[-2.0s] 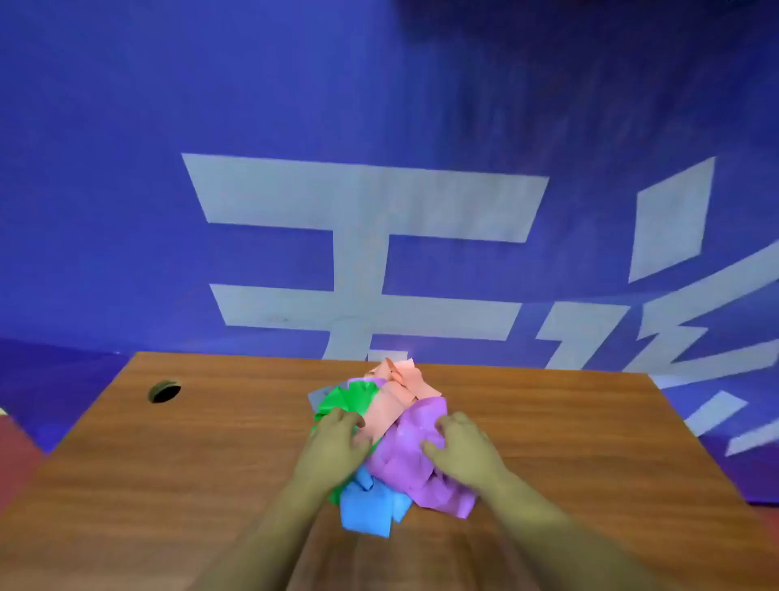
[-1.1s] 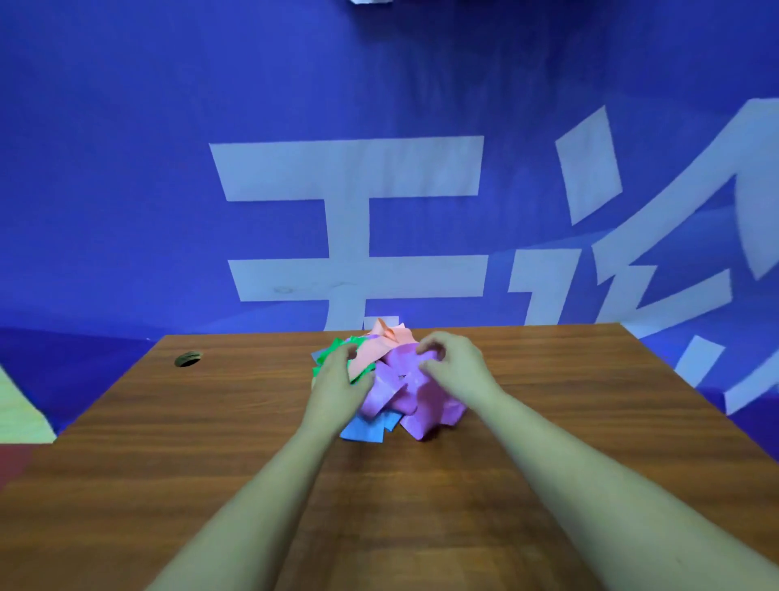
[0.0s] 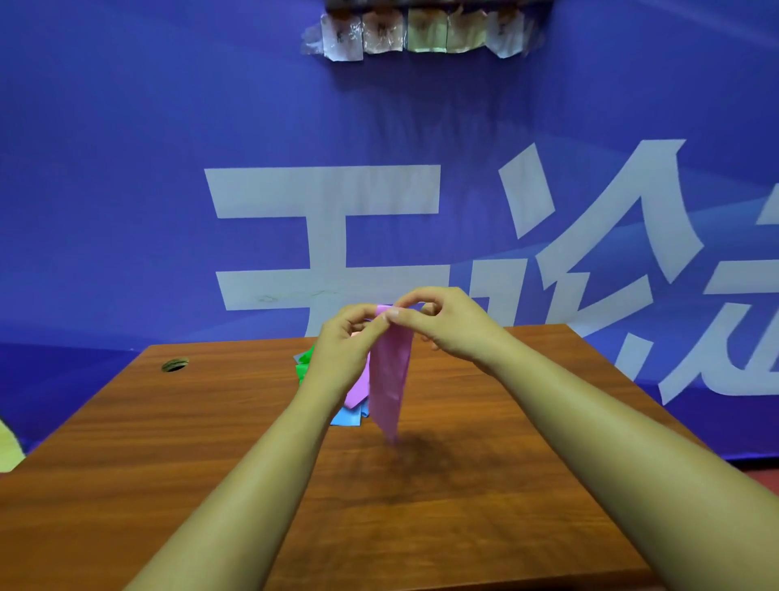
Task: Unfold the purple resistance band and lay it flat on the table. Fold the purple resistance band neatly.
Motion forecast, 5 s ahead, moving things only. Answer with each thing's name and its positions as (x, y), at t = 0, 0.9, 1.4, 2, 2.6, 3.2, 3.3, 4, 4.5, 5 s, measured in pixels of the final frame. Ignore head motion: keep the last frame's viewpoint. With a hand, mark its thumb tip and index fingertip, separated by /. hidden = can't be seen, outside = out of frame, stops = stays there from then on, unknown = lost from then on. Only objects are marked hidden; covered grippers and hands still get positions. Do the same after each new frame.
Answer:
purple resistance band: (389, 369) (408, 436) (404, 422) (371, 461) (361, 441) stops
purple resistance band: (358, 390) (358, 390) (358, 390) (358, 390) (358, 390) (357, 384) (358, 384) (352, 336) (362, 333) (367, 371)
left hand: (388, 314)/(392, 312) (373, 486)/(370, 485) (349, 467)/(346, 468) (290, 457)/(292, 447) (292, 449)/(292, 446) (326, 391)/(326, 386) (337, 387)/(337, 381) (339, 328)/(338, 329) (342, 327)/(344, 340) (336, 356)/(339, 364)
right hand: (389, 307)/(394, 317) (450, 336)/(446, 341) (474, 362)/(469, 364) (458, 439)/(457, 435) (448, 436)/(441, 431) (377, 390)/(383, 374) (367, 384)/(376, 367) (362, 315)/(366, 312) (380, 315)/(382, 299) (384, 339)/(384, 349)

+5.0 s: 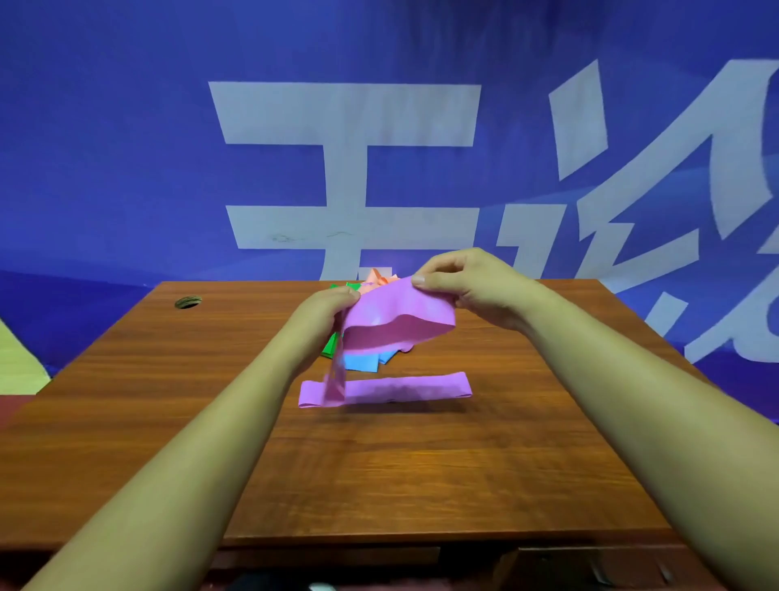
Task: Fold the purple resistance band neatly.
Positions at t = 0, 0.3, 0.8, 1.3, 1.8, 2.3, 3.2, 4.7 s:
purple resistance band: (389, 317) (404, 309) (438, 337) (406, 348) (424, 370) (421, 367) (413, 359) (437, 326)
left hand: (359, 298)/(362, 307) (358, 286)/(376, 296) (431, 313)/(430, 323) (407, 275)/(407, 281) (423, 323)/(421, 341) (415, 318)/(427, 307) (408, 298)/(421, 295) (409, 371)/(409, 367)
right hand: (414, 282)/(413, 293) (420, 293)/(427, 297) (434, 272)/(431, 268) (431, 369)/(432, 372) (432, 327)/(437, 328) (441, 324)/(450, 331) (436, 346)/(440, 343) (469, 257)/(469, 279)

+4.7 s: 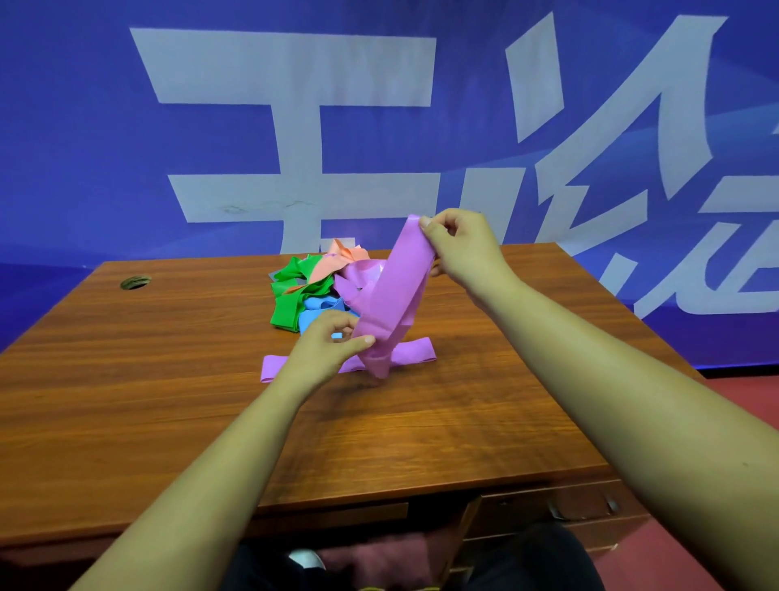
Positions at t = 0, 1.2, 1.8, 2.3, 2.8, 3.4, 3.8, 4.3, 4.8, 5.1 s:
purple resistance band: (396, 290) (403, 311) (372, 330) (362, 357) (350, 344) (348, 353) (353, 357) stops
left hand: (370, 337)/(370, 333) (354, 370)/(346, 371) (298, 353)/(289, 347) (282, 364)/(278, 360) (267, 343)/(263, 342) (270, 357)/(264, 348) (278, 361)/(272, 353) (285, 325)/(292, 319) (325, 333)/(334, 322) (324, 333)/(335, 319)
right hand: (424, 218)/(426, 242) (464, 247)/(452, 256) (457, 299)/(451, 294) (450, 341)/(439, 321) (423, 335)/(431, 322) (426, 333)/(426, 324) (427, 343)/(429, 335) (396, 307)/(399, 299) (374, 308)/(382, 294) (373, 306)/(368, 301)

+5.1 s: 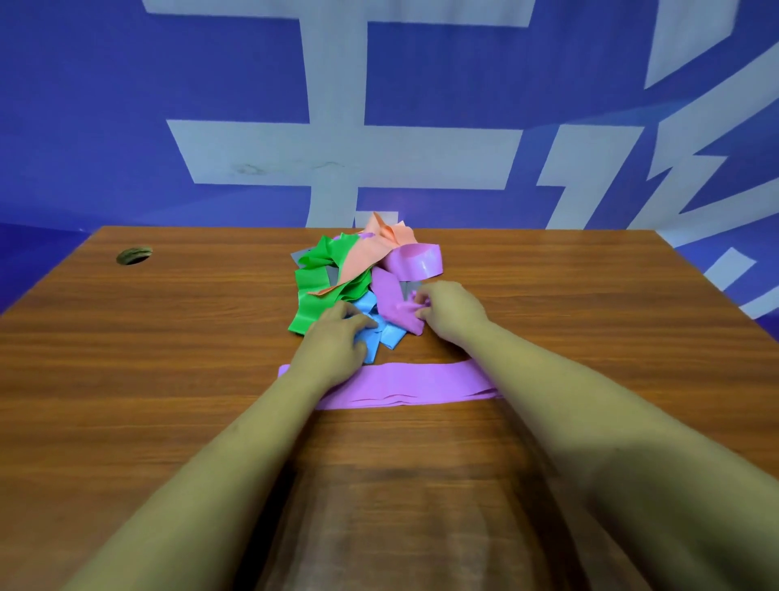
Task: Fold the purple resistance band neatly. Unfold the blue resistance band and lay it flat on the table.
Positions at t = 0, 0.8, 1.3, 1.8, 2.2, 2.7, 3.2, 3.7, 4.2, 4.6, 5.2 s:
purple resistance band: (399, 302) (398, 328) (395, 377) (397, 369) (391, 375) (386, 383) stops
blue resistance band: (369, 341) (369, 341) (369, 341) (369, 341) (369, 341) (369, 341) (369, 341) (354, 343) (350, 310) (346, 261) (429, 208)
left hand: (358, 344)/(373, 324) (421, 276)/(438, 263) (391, 398)/(362, 392) (295, 388)/(304, 371) (275, 374)/(279, 371) (289, 386)/(279, 366) (284, 383)/(285, 381) (331, 334)/(343, 310) (336, 309)/(331, 298) (363, 240)/(339, 172) (377, 248)/(382, 255)
right hand: (422, 310)/(414, 302) (441, 237)/(435, 208) (469, 350)/(479, 336) (510, 361)/(504, 339) (493, 361)/(500, 352) (491, 374)/(499, 359) (495, 375)/(487, 372) (386, 337)/(394, 319) (369, 311)/(370, 306) (369, 192)/(368, 187) (531, 132)/(532, 126)

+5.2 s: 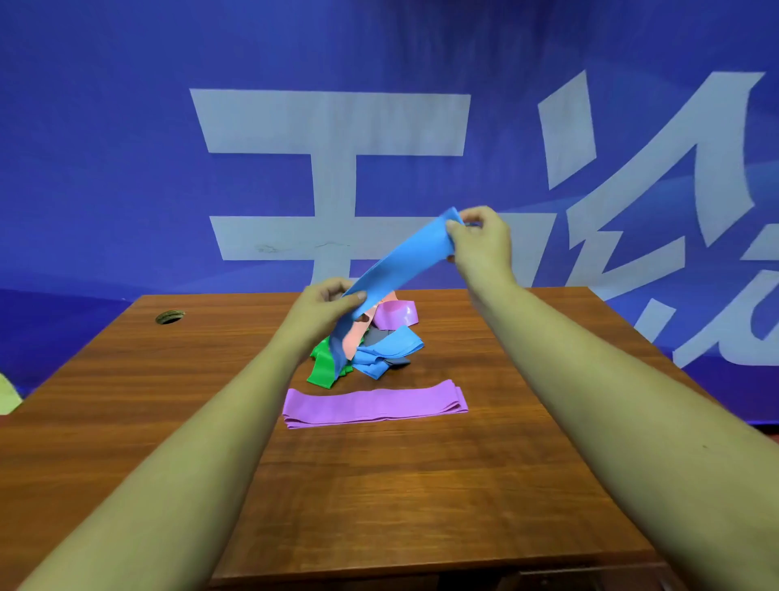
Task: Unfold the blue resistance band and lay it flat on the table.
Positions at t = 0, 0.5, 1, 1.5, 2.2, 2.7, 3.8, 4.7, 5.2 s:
blue resistance band: (392, 271) (405, 379) (361, 454) (366, 457) (373, 455) stops
blue resistance band: (392, 347) (392, 347) (392, 347) (392, 347) (391, 342) (383, 338) (364, 375) (372, 417) (371, 421)
left hand: (363, 297)/(366, 301) (339, 406)/(337, 401) (260, 447)/(265, 446) (263, 463)/(261, 448) (360, 351)/(361, 341) (377, 346)/(372, 343) (382, 349)/(387, 353) (341, 439)/(343, 434) (296, 430)/(297, 417)
right hand: (451, 227)/(451, 223) (493, 341)/(495, 339) (456, 428)/(460, 435) (463, 439)/(465, 432) (417, 356)/(416, 340) (407, 344)/(402, 343) (431, 317)/(399, 338) (429, 380)/(428, 380) (448, 380)/(449, 384)

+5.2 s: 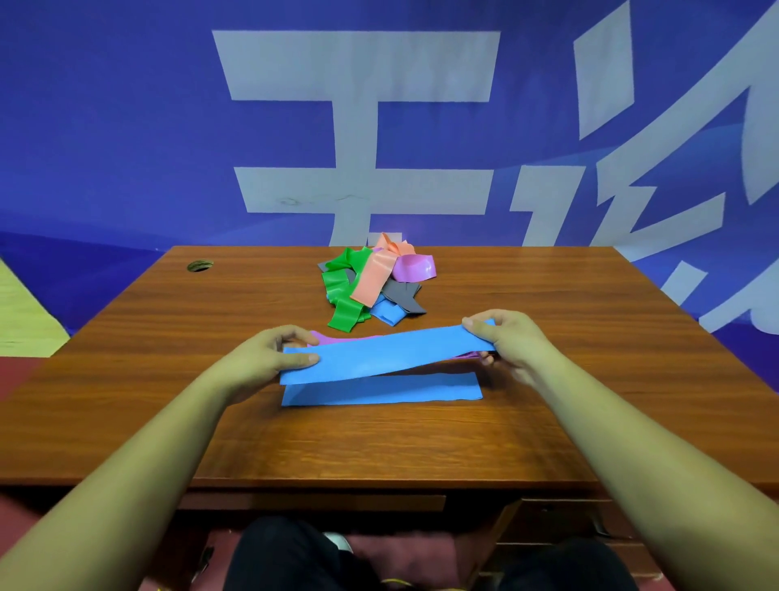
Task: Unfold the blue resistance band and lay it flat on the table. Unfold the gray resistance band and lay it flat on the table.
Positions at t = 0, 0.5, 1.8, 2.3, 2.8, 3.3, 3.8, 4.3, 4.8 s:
blue resistance band: (387, 353) (379, 374) (382, 388) (401, 390) stops
gray resistance band: (404, 295) (404, 295) (404, 295) (404, 295) (409, 269) (431, 221) (495, 274) (562, 357) (572, 356)
left hand: (318, 361)/(319, 350) (302, 368)/(304, 360) (291, 384)/(291, 373) (374, 309)/(376, 298) (388, 317)/(385, 308) (427, 236)/(409, 214) (482, 291)/(478, 293) (498, 346)/(494, 339) (508, 349)/(506, 340)
right hand: (462, 321)/(463, 327) (463, 363)/(459, 344) (471, 379)/(472, 368) (433, 301)/(445, 290) (424, 262)/(424, 266) (447, 154)/(442, 162) (560, 210)/(562, 215) (655, 347)/(666, 355) (651, 341)/(657, 337)

